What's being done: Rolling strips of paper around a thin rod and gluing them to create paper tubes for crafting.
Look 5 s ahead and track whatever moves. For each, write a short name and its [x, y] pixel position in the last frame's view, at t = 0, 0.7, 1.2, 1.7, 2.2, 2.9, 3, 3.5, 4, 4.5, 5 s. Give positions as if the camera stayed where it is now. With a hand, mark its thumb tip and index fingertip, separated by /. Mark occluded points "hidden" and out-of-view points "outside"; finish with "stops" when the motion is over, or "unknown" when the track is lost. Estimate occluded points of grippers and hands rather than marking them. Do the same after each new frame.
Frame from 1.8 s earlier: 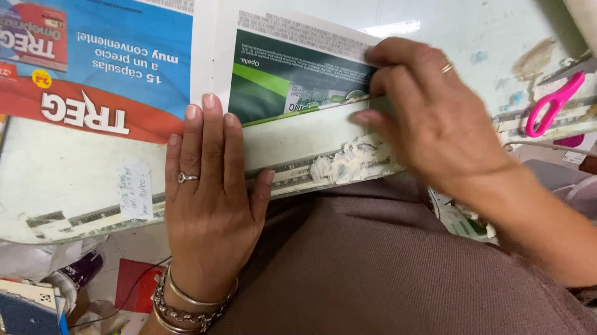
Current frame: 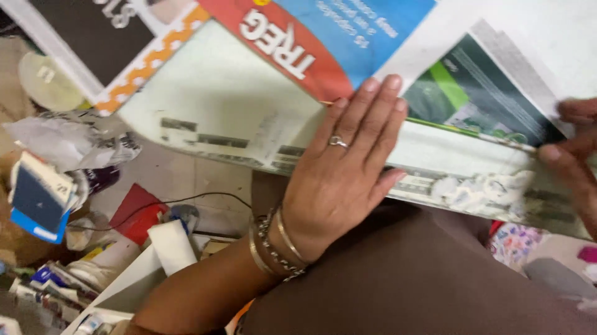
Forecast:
printed flyer paper strip: [373, 58] [385, 45] [396, 45] [396, 34] [377, 28] [391, 16] [393, 17] [381, 11] [376, 2] [347, 1] [347, 15]
left hand: [415, 169]/[408, 100] [420, 175]/[417, 105] [419, 173]/[415, 101] [430, 156]/[420, 74] [418, 146]/[404, 65] [429, 126]/[426, 36] [428, 122]/[424, 34] [419, 82]/outside [402, 53]/outside [390, 51]/outside [389, 62]/outside

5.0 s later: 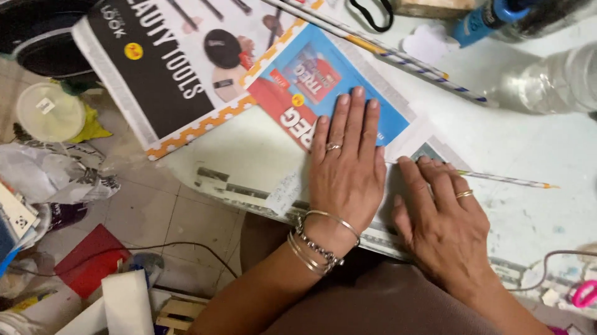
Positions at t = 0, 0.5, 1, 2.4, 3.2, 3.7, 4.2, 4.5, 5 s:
printed flyer paper strip: [359, 116] [358, 138] [351, 134] [353, 127] [358, 138] [366, 137] [372, 149] [374, 149] [378, 154]
left hand: [385, 148]/[377, 103] [382, 172]/[377, 128] [382, 158]/[380, 116] [366, 149]/[361, 125] [365, 174]/[367, 174] [356, 168]/[368, 174] [372, 180]/[372, 180] [369, 179]/[373, 186] [368, 184]/[379, 189]
right hand: [402, 192]/[406, 159] [405, 213]/[408, 185] [404, 212]/[402, 180] [392, 208]/[395, 173] [405, 207]/[404, 171] [431, 195]/[411, 171] [428, 203]/[414, 177] [436, 202]/[415, 179] [435, 215]/[413, 185]

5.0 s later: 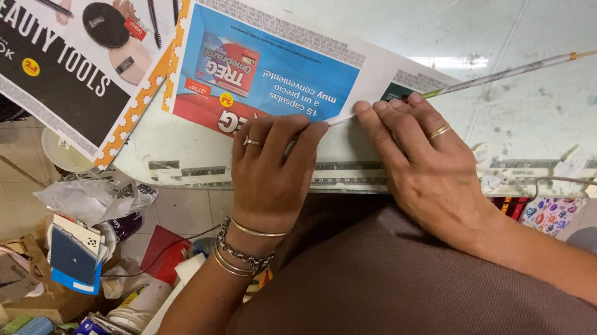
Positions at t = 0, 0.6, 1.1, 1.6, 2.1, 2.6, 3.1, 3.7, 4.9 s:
printed flyer paper strip: [308, 82] [312, 86] [312, 89] [315, 95] [321, 97] [315, 94] [317, 95] [320, 98] [312, 94]
left hand: [309, 123]/[322, 126] [310, 133]/[319, 136] [314, 140]/[322, 138] [326, 142]/[325, 143] [321, 144]/[325, 141] [325, 143]/[323, 140] [326, 150]/[322, 146] [329, 152]/[324, 152] [355, 153]/[336, 115]
right hand: [401, 135]/[367, 105] [397, 139]/[366, 117] [394, 144]/[361, 118] [390, 144]/[363, 122] [392, 144]/[368, 124] [386, 145]/[366, 126] [399, 144]/[366, 124] [401, 143]/[369, 131] [514, 110]/[525, 82]

